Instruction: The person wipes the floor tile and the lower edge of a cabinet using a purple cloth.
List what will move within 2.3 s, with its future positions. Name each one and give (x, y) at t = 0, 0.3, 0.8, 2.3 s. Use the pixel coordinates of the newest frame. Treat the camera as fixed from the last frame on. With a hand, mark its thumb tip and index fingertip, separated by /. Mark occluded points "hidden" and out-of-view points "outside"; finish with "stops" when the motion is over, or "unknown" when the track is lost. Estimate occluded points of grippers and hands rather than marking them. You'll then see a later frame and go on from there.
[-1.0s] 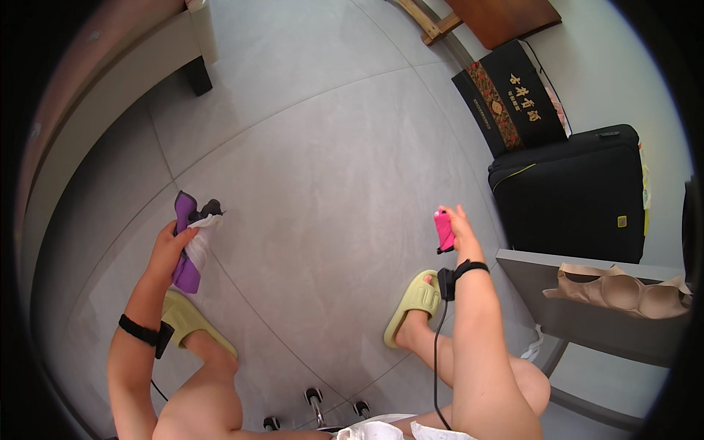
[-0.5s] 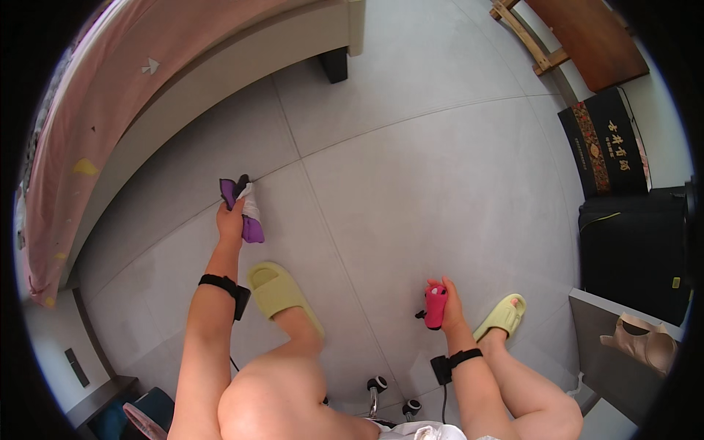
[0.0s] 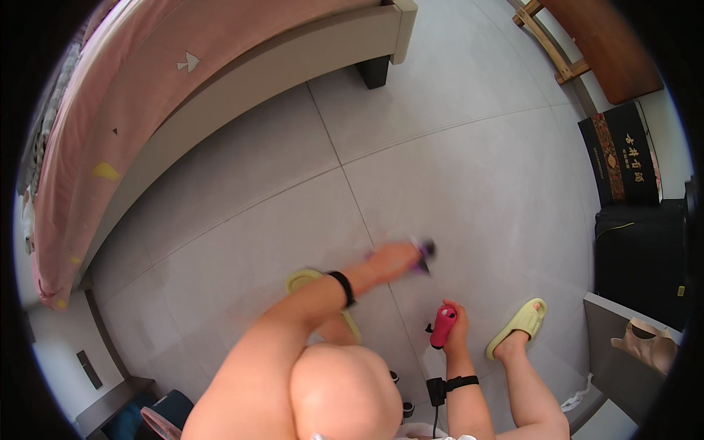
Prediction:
purple and white cloth: (419, 257) (365, 198) (348, 125) (194, 235)
pink spray bottle: (442, 326) (436, 316) (417, 329) (353, 308)
left hand: (405, 260)/(403, 258) (345, 208)/(345, 205) (344, 143)/(344, 136) (188, 229)/(194, 224)
right hand: (456, 304)/(444, 302) (450, 295)/(437, 293) (436, 309)/(424, 306) (363, 295)/(361, 285)

